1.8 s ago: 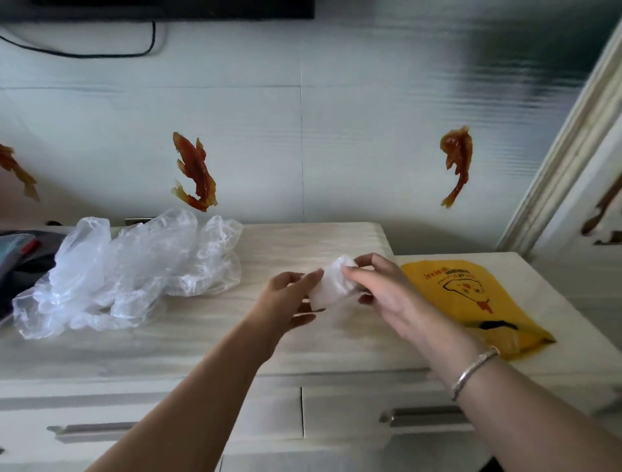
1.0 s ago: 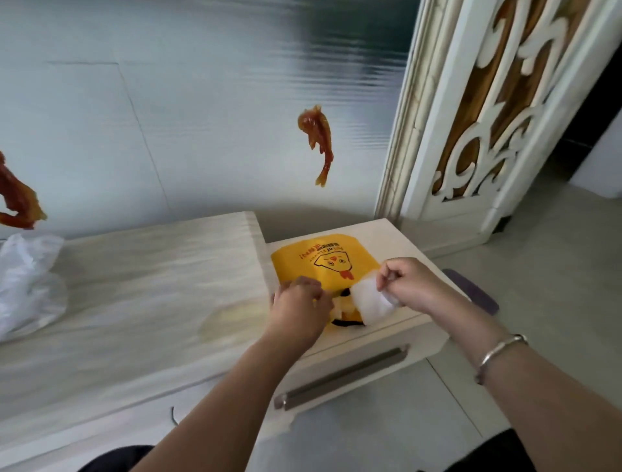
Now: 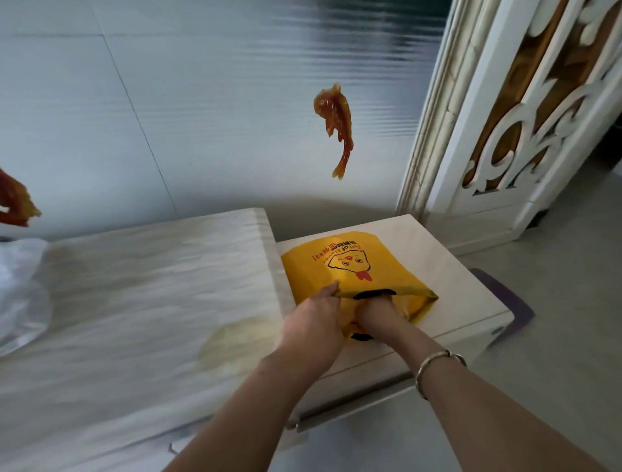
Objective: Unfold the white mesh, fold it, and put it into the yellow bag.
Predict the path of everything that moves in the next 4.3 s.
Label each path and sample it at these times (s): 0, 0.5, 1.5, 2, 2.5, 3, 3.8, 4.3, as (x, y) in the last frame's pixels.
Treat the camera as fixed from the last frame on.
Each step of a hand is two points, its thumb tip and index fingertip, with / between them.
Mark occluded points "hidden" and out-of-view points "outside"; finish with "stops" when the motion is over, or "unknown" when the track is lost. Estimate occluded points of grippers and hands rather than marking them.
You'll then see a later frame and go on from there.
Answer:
white mesh: hidden hidden hidden hidden hidden outside (100, 289) (132, 303)
left hand: (332, 308)/(344, 295) (328, 333)/(338, 312) (317, 333)/(329, 314) (246, 342)/(268, 314) outside outside (80, 308)/(53, 261) (62, 283)/(114, 279)
right hand: (359, 312)/(358, 306) (405, 349)/(365, 306) (385, 347)/(363, 298) (348, 349)/(316, 322) (101, 327)/(45, 324) (29, 333)/(12, 307) (143, 261)/(112, 236) (148, 265)/(165, 251)

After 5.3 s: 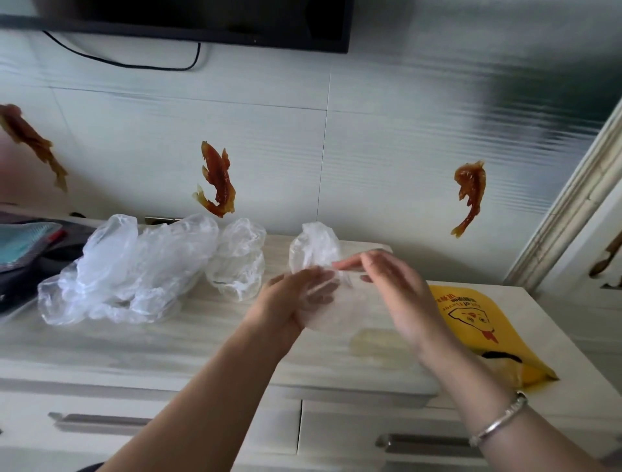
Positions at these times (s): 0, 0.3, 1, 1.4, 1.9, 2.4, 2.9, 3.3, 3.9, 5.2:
white mesh: (323, 272) (340, 297) (362, 299) (349, 293) (342, 285) (345, 300) (350, 316) (341, 315) (333, 301) (336, 304)
left hand: (323, 270)/(331, 272) (333, 280)/(345, 294) (358, 288)/(353, 298) (346, 288)/(351, 300) (317, 262)/(320, 275) (315, 256)/(319, 268) (322, 267)/(327, 269) (309, 273)/(311, 265) (329, 318)/(320, 282) (317, 307)/(310, 325)
right hand: (359, 256)/(342, 266) (365, 271)/(360, 246) (370, 261)/(364, 262) (356, 277)/(351, 283) (401, 259)/(393, 271) (368, 277)/(358, 283) (370, 262)/(351, 289) (366, 282)/(362, 294) (337, 320)/(344, 286) (351, 322)/(351, 312)

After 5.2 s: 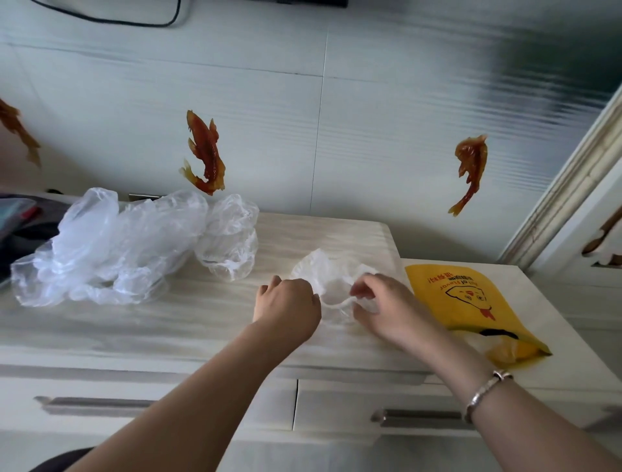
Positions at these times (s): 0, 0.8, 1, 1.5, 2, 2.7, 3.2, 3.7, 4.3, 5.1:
white mesh: (333, 282) (340, 278) (336, 283) (328, 289) (337, 283) (326, 289) (332, 295) (331, 297) (333, 280) (320, 279)
left hand: (314, 286)/(306, 304) (309, 280)/(310, 285) (301, 266)/(302, 290) (291, 271)/(281, 269) (312, 292)/(332, 270) (310, 298)/(301, 265) (283, 317)/(308, 303) (312, 328)/(333, 301) (329, 308)/(323, 303) (305, 293)/(303, 293)
right hand: (349, 301)/(349, 290) (372, 275)/(367, 289) (370, 268)/(367, 284) (358, 265)/(368, 275) (352, 277)/(348, 271) (339, 304)/(343, 263) (335, 328)/(317, 298) (340, 322)/(329, 317) (343, 281)/(347, 306) (333, 289)/(326, 291)

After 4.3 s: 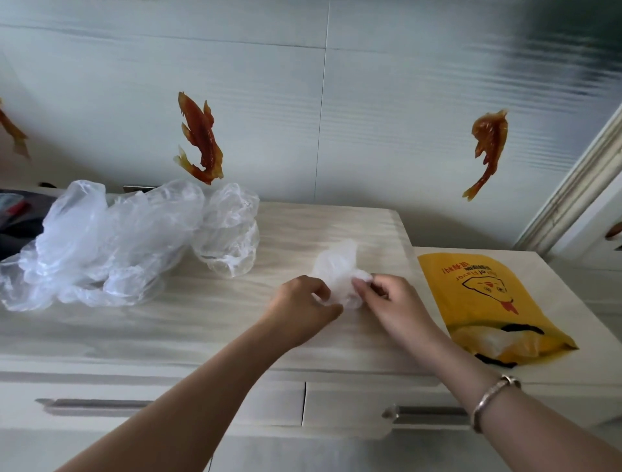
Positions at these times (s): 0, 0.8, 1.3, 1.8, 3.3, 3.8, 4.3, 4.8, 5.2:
white mesh: (341, 275) (327, 273) (329, 269) (326, 277) (518, 332) (546, 347) (547, 264) (474, 284) hidden
yellow bag with chick print: (491, 305) (491, 305) (491, 305) (491, 305) (473, 300) (488, 300) (473, 298) (481, 300) (468, 294)
left hand: (338, 305)/(331, 300) (311, 290)/(309, 289) (300, 298)/(328, 277) (314, 269)/(303, 291) (458, 298)/(466, 297) (500, 299)/(513, 279) (445, 277)/(439, 272) (432, 283)/(429, 257) (435, 278)/(428, 256)
right hand: (353, 277)/(357, 303) (341, 284)/(334, 286) (339, 295)/(329, 279) (336, 265)/(340, 273) (534, 316)/(532, 319) (552, 328)/(543, 326) (550, 266)/(539, 274) (484, 281)/(455, 277) (522, 275)/(490, 265)

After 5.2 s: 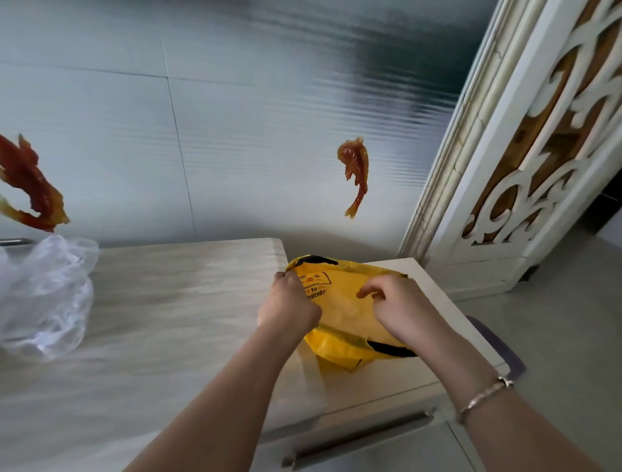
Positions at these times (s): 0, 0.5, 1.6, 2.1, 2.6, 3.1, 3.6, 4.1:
white mesh: hidden hidden (10, 333) (1, 338) (53, 349) (160, 324) (191, 316) (186, 358)
yellow bag with chick print: (350, 313) (364, 302) (376, 299) stops
left hand: (304, 310)/(299, 286) (333, 280)/(317, 239) (200, 309)/(218, 293) outside/(4, 334) (69, 307)/(72, 293) (165, 295)/(166, 301) (144, 274)/(140, 293) (164, 275)/(141, 297)
right hand: (379, 294)/(354, 287) (421, 289)/(416, 277) (251, 298)/(250, 279) (55, 328)/(39, 335) (138, 296)/(97, 304) (192, 306)/(177, 305) (259, 287)/(250, 292) (225, 294)/(215, 306)

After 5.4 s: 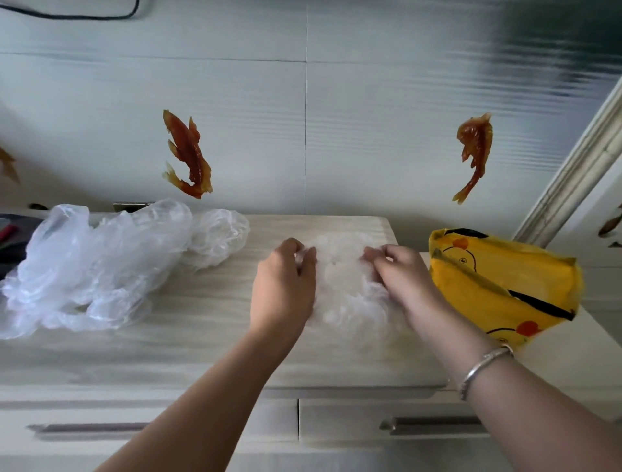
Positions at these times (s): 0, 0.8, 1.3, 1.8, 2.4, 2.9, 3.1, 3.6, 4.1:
white mesh: (348, 289) (325, 296) (323, 311) (336, 316) (337, 292) (337, 300) (338, 298) (328, 299) (332, 301)
left hand: (310, 245)/(308, 260) (274, 284)/(277, 286) (290, 320)/(277, 301) (324, 330)/(323, 286) (315, 294)/(308, 280) (299, 279)/(294, 293) (304, 289)/(297, 273) (314, 297)/(330, 283) (317, 311)/(318, 276)
right hand: (367, 247)/(366, 264) (348, 262)/(357, 246) (325, 318)/(340, 297) (362, 343)/(349, 302) (372, 280)/(367, 306) (374, 283)/(387, 305) (372, 284)/(381, 274) (339, 305)/(332, 283) (338, 315)/(347, 272)

